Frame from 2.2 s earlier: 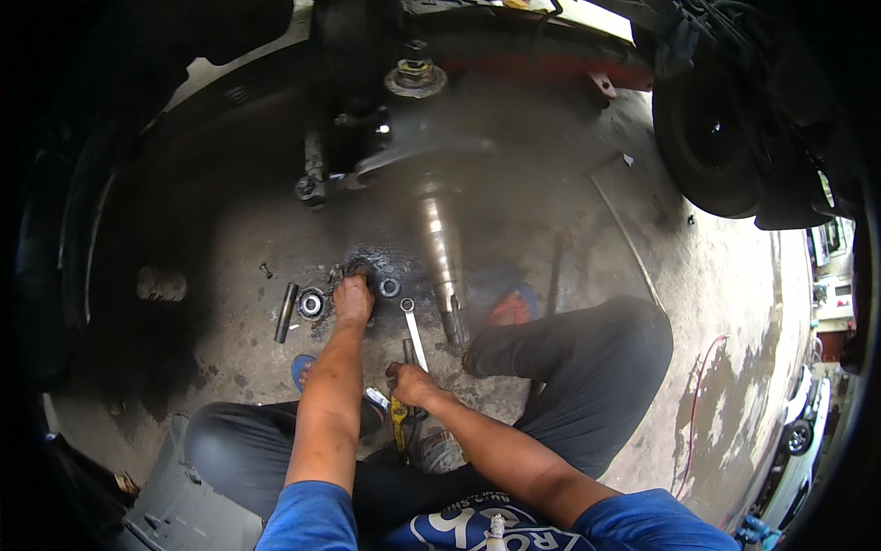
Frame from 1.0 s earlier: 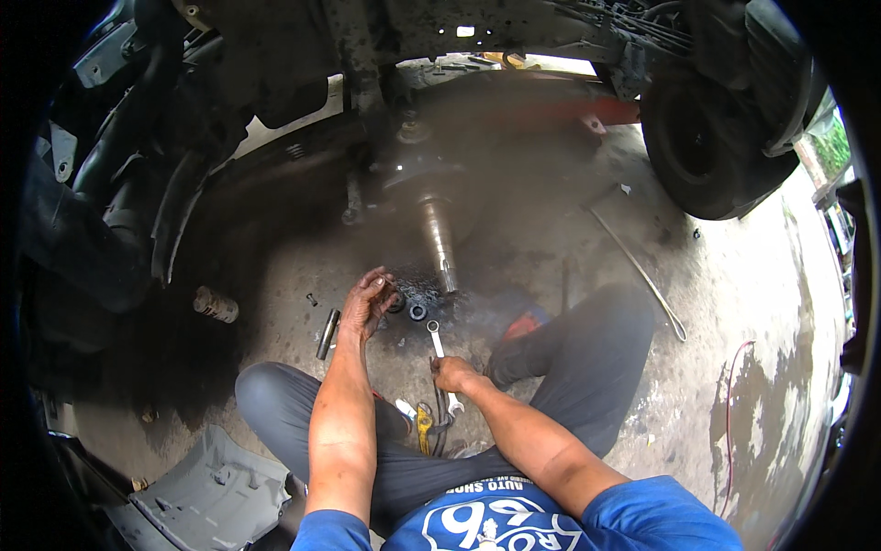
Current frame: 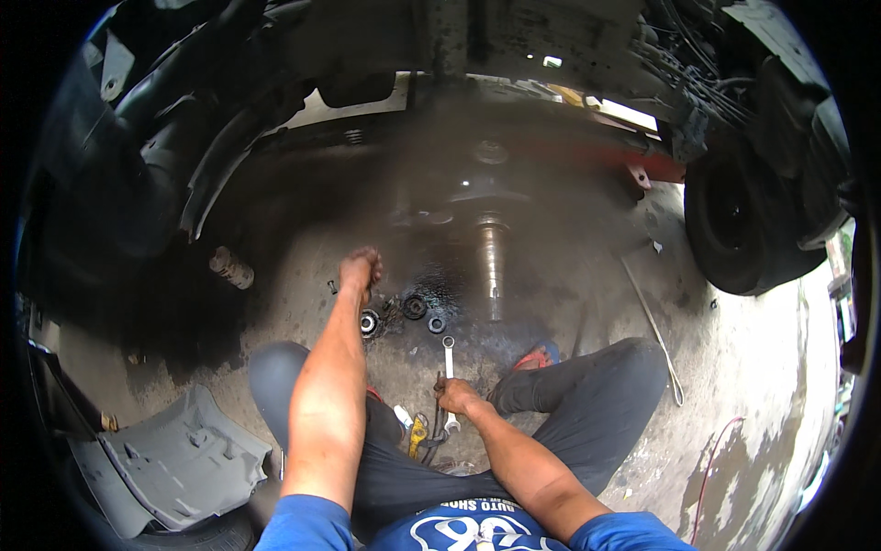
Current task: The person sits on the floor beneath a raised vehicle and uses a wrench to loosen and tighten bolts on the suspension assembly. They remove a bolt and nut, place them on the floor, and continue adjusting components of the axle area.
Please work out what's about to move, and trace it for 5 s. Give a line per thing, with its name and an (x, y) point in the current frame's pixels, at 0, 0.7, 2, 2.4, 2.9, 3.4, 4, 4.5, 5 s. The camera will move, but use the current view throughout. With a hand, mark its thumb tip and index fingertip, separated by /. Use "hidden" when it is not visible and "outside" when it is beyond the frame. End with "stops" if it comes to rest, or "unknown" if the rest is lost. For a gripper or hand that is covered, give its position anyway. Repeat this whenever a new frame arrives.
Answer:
left hand: (373, 251)/(375, 247) (382, 207)/(385, 205) (388, 199)/(388, 206) (390, 200)/(388, 207) (393, 198)/(388, 207) stops
right hand: (436, 395)/(436, 388) (452, 404)/(453, 397) (447, 407)/(448, 402) stops

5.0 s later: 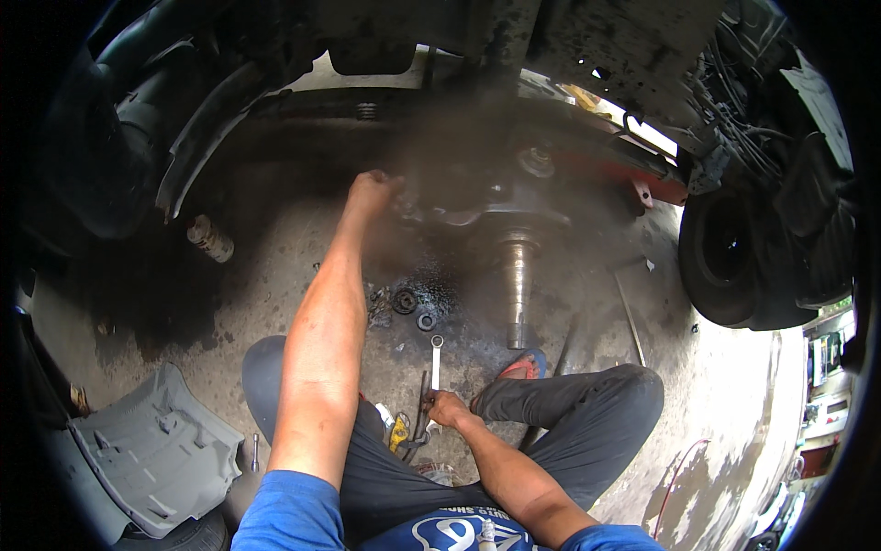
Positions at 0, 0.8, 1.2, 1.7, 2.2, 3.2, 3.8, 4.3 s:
left hand: (401, 179)/(392, 189) (398, 202)/(397, 191) (397, 230)/(400, 217) (395, 179)/(393, 178) (410, 192)/(407, 194) (402, 192)/(399, 191) (402, 195)/(397, 203) (400, 192)/(399, 196)
right hand: (427, 406)/(427, 398) (417, 359)/(419, 352) (417, 268)/(426, 251) (381, 316)/(378, 295) (494, 374)/(493, 359) (484, 379)/(477, 360) stops

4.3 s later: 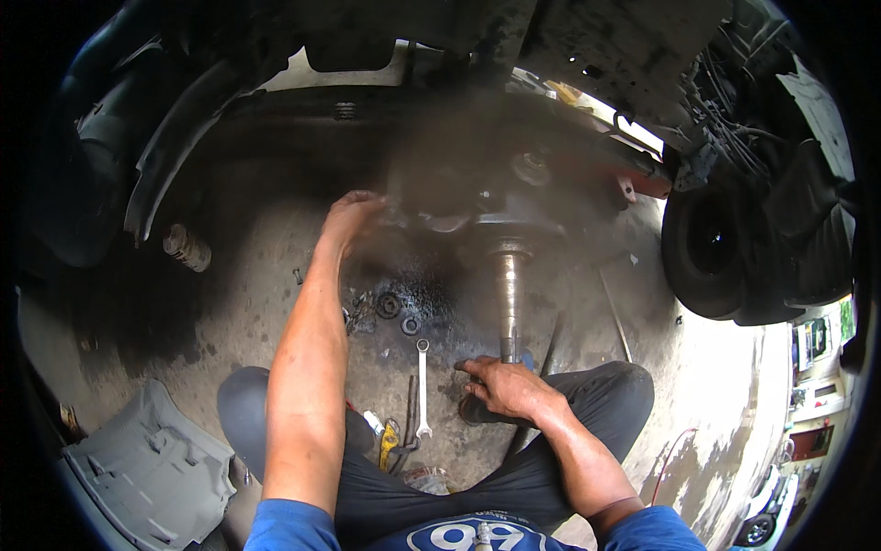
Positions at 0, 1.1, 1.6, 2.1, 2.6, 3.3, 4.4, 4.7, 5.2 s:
thin metal cotter pin: hidden (375, 204) (378, 202) (378, 201) (370, 201) hidden hidden (447, 349) hidden
left hand: (381, 196)/(380, 200) (372, 197)/(376, 200) (375, 195)/(378, 197) (375, 196)/(378, 196) (370, 194)/(366, 194) (313, 262)/(317, 262) (427, 353)/(427, 341) (453, 362)/(455, 344) (431, 356)/(428, 358)
right hand: (472, 389)/(465, 367) (471, 392)/(462, 373) (472, 389)/(461, 368) (475, 391)/(464, 369) (476, 392)/(464, 369) (501, 392)/(494, 379) (485, 535)/(492, 521) (493, 532)/(494, 524) (489, 506)/(492, 499)

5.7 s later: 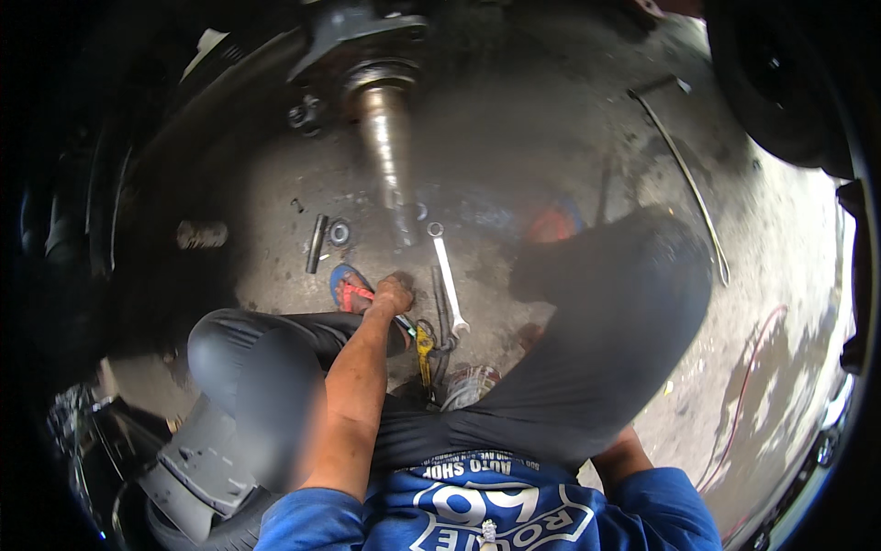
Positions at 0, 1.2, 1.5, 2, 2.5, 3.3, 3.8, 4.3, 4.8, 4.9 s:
short steel cylindrical pin: (317, 244) (335, 259) (486, 267) (560, 232) (536, 234) hidden hidden hidden hidden hidden
small metal-handled hammer: hidden hidden hidden (593, 241) (584, 246) (585, 243) (580, 241) (575, 226) (590, 258) (591, 257)
left hand: (405, 299)/(406, 291) (338, 249)/(335, 254) (470, 247)/(464, 247) (548, 242)/(548, 244) (529, 245)/(527, 246) (533, 236)/(530, 231) (541, 235)/(539, 232) stops
right hand: (543, 357)/(548, 347) (558, 343)/(568, 337) (569, 294)/(577, 285) (583, 242)/(592, 235) (577, 245)/(585, 239) (576, 245)/(584, 237) (569, 245)/(579, 233) (567, 231)/(577, 216) (581, 259)/(590, 251) (580, 258)/(588, 252)

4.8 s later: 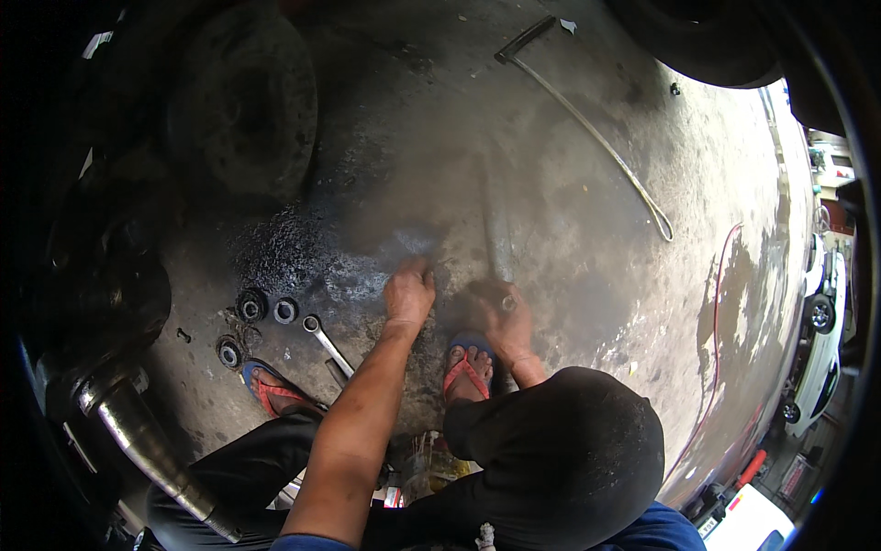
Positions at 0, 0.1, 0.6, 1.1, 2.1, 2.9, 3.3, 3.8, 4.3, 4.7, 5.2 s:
small metal-handled hammer: (496, 295) (497, 290) (486, 261) (474, 256) (483, 248) (502, 263) (496, 259) (496, 257) (477, 253) (505, 254) (480, 256)
left hand: (429, 272)/(423, 267) (431, 274)/(425, 270) (436, 272)/(429, 266) (439, 271)/(433, 267) (435, 270)/(430, 268) (442, 275)/(437, 271) (442, 270)/(437, 268) (445, 270)/(442, 266) (445, 267)/(445, 262) (445, 265)/(442, 262) (448, 259)/(443, 259)
right hand: (484, 300)/(494, 285) (483, 297)/(492, 285) (473, 268)/(482, 249) (458, 264)/(467, 245) (468, 256)/(478, 242) (489, 267)/(498, 253) (483, 267)/(491, 253) (481, 261)/(491, 250) (467, 260)/(478, 244) (493, 261)/(502, 252) (474, 261)/(483, 245)

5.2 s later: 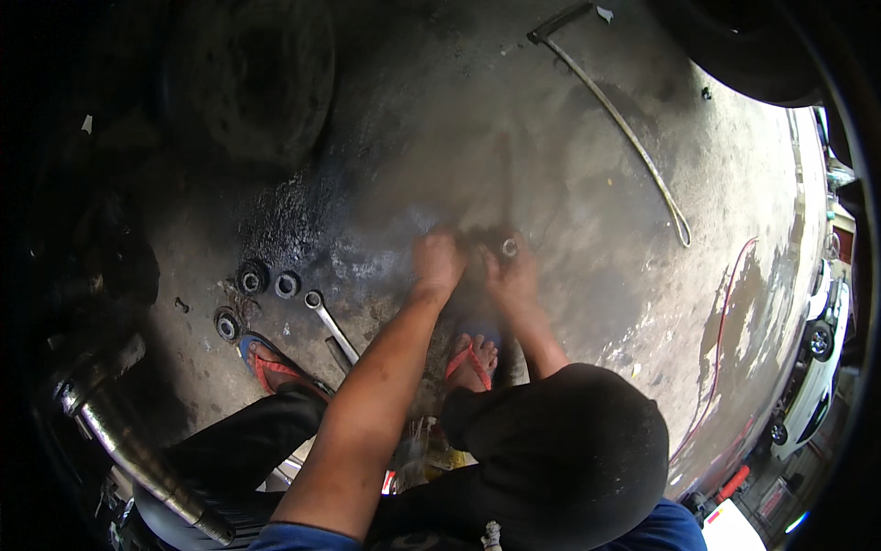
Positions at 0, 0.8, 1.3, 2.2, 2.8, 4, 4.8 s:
small metal-handled hammer: (497, 242) (517, 263) (506, 244) hidden hidden hidden hidden
left hand: (462, 241)/(456, 241) (461, 249)/(456, 245) (460, 251)/(456, 244) (342, 302)/(348, 292) (105, 263)/(109, 257) (108, 236)/(120, 238) (115, 229)/(126, 229)
right hand: (489, 247)/(501, 231) (504, 266)/(516, 253) (492, 252)/(504, 241) (583, 312)/(592, 300) (581, 278)/(596, 213) (376, 314)/(375, 283) (375, 315)/(373, 283)

